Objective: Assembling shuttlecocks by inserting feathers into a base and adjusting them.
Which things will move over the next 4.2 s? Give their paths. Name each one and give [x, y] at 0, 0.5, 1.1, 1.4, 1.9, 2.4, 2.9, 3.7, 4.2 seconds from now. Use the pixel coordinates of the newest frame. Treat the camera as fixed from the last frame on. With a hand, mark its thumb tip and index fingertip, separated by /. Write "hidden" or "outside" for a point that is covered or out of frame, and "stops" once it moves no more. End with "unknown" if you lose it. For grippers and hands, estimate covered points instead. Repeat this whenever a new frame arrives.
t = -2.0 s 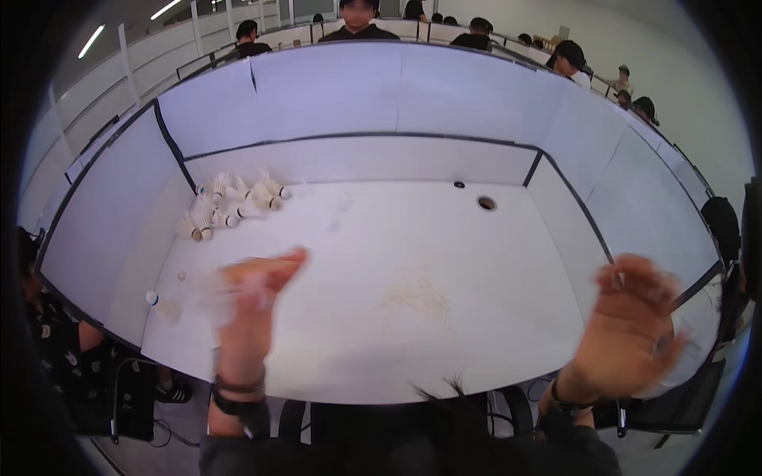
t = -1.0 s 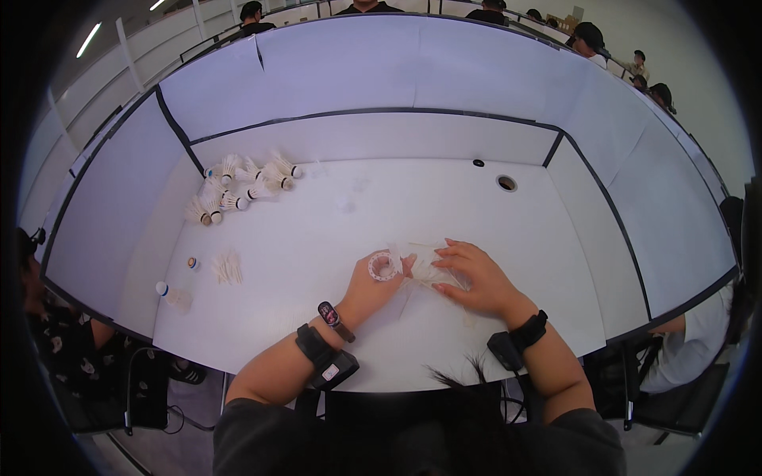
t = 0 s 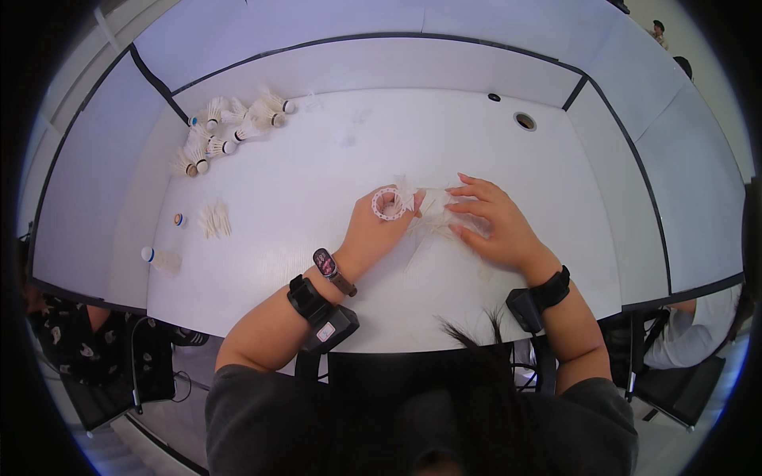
partly assembled shuttlecock with white plastic ring base: [389, 202] [387, 201] [382, 200] [378, 198] [369, 194] [382, 206] [393, 223] [394, 229] [380, 209]
white feather: hidden hidden hidden hidden hidden [431, 211] [436, 213] [440, 226] [444, 213]
left hand: [418, 195]/[414, 208] [411, 196]/[405, 197] [411, 194]/[402, 198] [404, 188]/[396, 185] [400, 186]/[396, 175] [404, 204]/[405, 202] [419, 220]/[420, 208] [414, 230]/[420, 217] [399, 212]/[399, 206]
right hand: [461, 225]/[454, 204] [446, 255]/[440, 208] [441, 249]/[440, 215] [439, 261]/[437, 213] [448, 256]/[431, 202] [443, 235]/[438, 210] [445, 224]/[448, 219] [441, 228]/[442, 223] [449, 215]/[453, 210]

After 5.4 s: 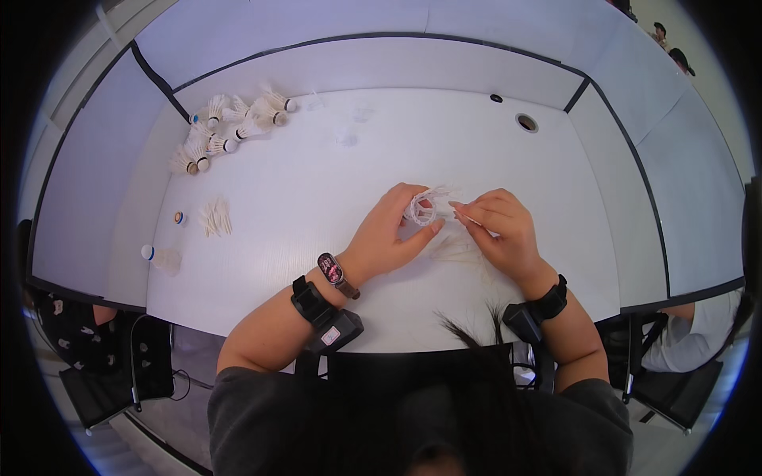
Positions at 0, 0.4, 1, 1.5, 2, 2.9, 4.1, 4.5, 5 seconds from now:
partly assembled shuttlecock with white plastic ring base: [423, 209] [427, 211] [433, 220] [430, 222] [430, 224] [427, 221] [430, 226] [428, 226] [408, 202]
white feather: [457, 212] [459, 213] [460, 215] [454, 218] [453, 221] [445, 219] [445, 223] [443, 223] hidden
left hand: [436, 224]/[432, 195] [435, 225]/[435, 192] [439, 236]/[444, 204] [437, 239]/[439, 209] [437, 241]/[439, 214] [440, 234]/[436, 214] [443, 241]/[423, 217] [444, 240]/[421, 215] [426, 208]/[408, 196]
right hand: [463, 218]/[456, 205] [464, 216]/[457, 206] [458, 218]/[455, 213] [463, 216]/[466, 219] [461, 219]/[464, 220] [452, 221]/[452, 224] [451, 219]/[449, 227] [449, 221]/[446, 226] [465, 246]/[461, 240]

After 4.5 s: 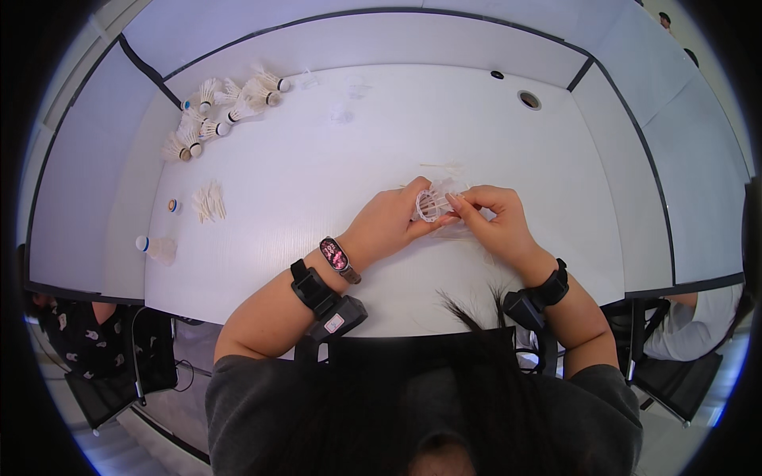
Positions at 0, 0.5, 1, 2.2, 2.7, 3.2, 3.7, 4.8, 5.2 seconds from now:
partly assembled shuttlecock with white plastic ring base: [430, 205] [409, 179] [394, 169] [410, 190] [416, 200] [416, 202] [421, 207] [415, 203] [412, 199]
white feather: hidden hidden [433, 189] [470, 179] [471, 175] [472, 183] [468, 186] stops
left hand: [446, 219]/[422, 194] [428, 186]/[409, 173] [410, 171]/[399, 161] [427, 197]/[428, 182] [434, 207]/[427, 197] [437, 211]/[432, 201] [437, 214]/[429, 205] [430, 208]/[428, 199] [427, 206]/[430, 196]
right hand: [452, 199]/[449, 204] [468, 225]/[464, 218] [460, 245]/[446, 209] [480, 182]/[474, 159] [482, 184]/[469, 157] [470, 184]/[454, 183] [474, 177]/[462, 187] [480, 184]/[480, 195] [481, 183]/[480, 194]

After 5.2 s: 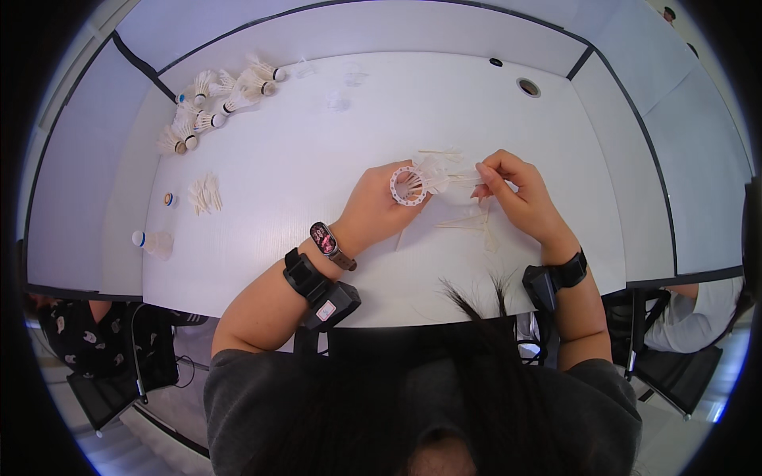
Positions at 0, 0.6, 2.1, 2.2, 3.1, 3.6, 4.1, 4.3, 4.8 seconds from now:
partly assembled shuttlecock with white plastic ring base: [410, 186] [407, 184] [415, 189] [415, 183] [421, 175] [418, 167] [427, 188] stops
left hand: [425, 193]/[428, 183] [437, 191]/[430, 179] [437, 194]/[421, 186] [434, 190]/[425, 178] [441, 192]/[419, 175] [439, 186]/[420, 160] [447, 209]/[437, 170] stops
right hand: [480, 169]/[479, 180] [485, 157]/[483, 168] [466, 179]/[471, 195] [467, 179]/[473, 195] [488, 164]/[480, 160] [498, 165]/[490, 162] [491, 180]/[490, 179] [486, 185]/[484, 177] [485, 186]/[482, 180]

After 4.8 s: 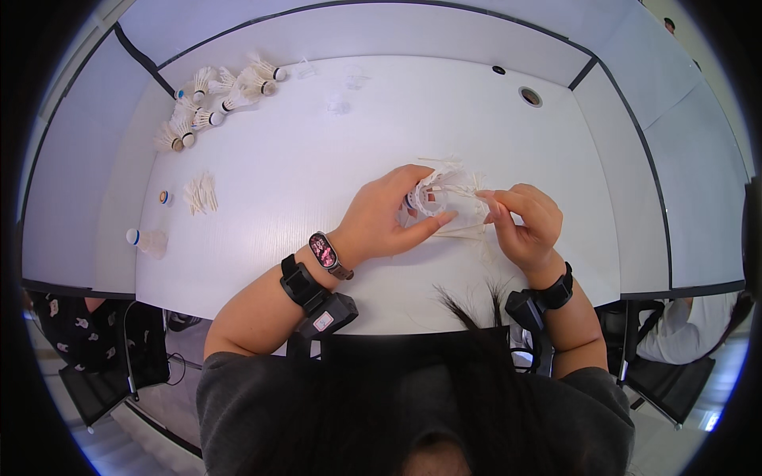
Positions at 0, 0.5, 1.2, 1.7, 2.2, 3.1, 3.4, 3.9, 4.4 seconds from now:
partly assembled shuttlecock with white plastic ring base: [424, 198] [430, 203] [433, 204] [434, 203] [428, 195] [393, 167] [402, 180] [408, 184] [403, 179]
white feather: [467, 193] [461, 192] [459, 197] [450, 196] hidden hidden hidden hidden hidden
left hand: [445, 219]/[437, 176] [445, 220]/[444, 180] [446, 220]/[443, 182] [443, 223]/[444, 182] [440, 214]/[434, 178] [406, 169]/[399, 150] [412, 184]/[417, 158] [417, 189]/[423, 167] [414, 181]/[416, 160]
right hand: [485, 196]/[484, 190] [471, 197]/[474, 194] [462, 201]/[475, 203] [458, 199]/[459, 201] [463, 208]/[488, 201] [471, 186]/[465, 168] [467, 193]/[457, 180] [465, 189]/[456, 175] [469, 183]/[458, 169]

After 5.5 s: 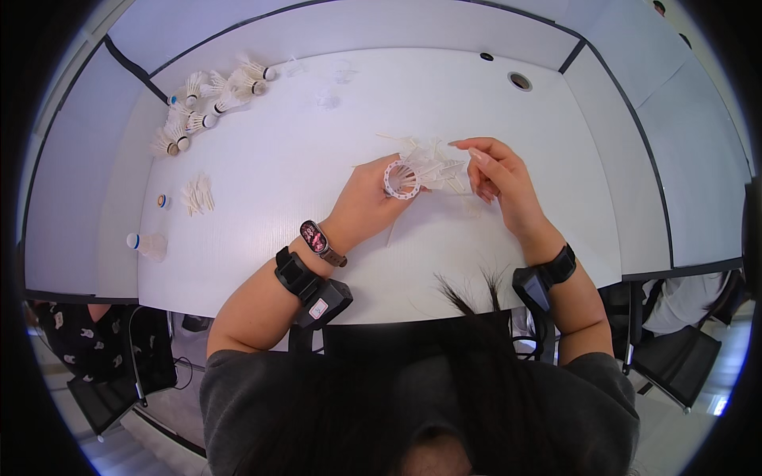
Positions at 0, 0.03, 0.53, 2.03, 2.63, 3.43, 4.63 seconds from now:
partly assembled shuttlecock with white plastic ring base: [402, 180] [403, 180] [407, 189] [398, 181] [400, 185] [401, 183] [397, 158]
left hand: [417, 184]/[421, 173] [417, 185]/[421, 174] [424, 197]/[424, 190] [424, 187]/[420, 174] [423, 191]/[418, 178] [422, 190]/[416, 178] [424, 171]/[407, 140]
right hand: [475, 151]/[455, 151] [472, 151]/[453, 154] [456, 165]/[454, 176] [480, 144]/[473, 149] [466, 151]/[461, 159] [460, 158]/[453, 172] [473, 152]/[472, 159]

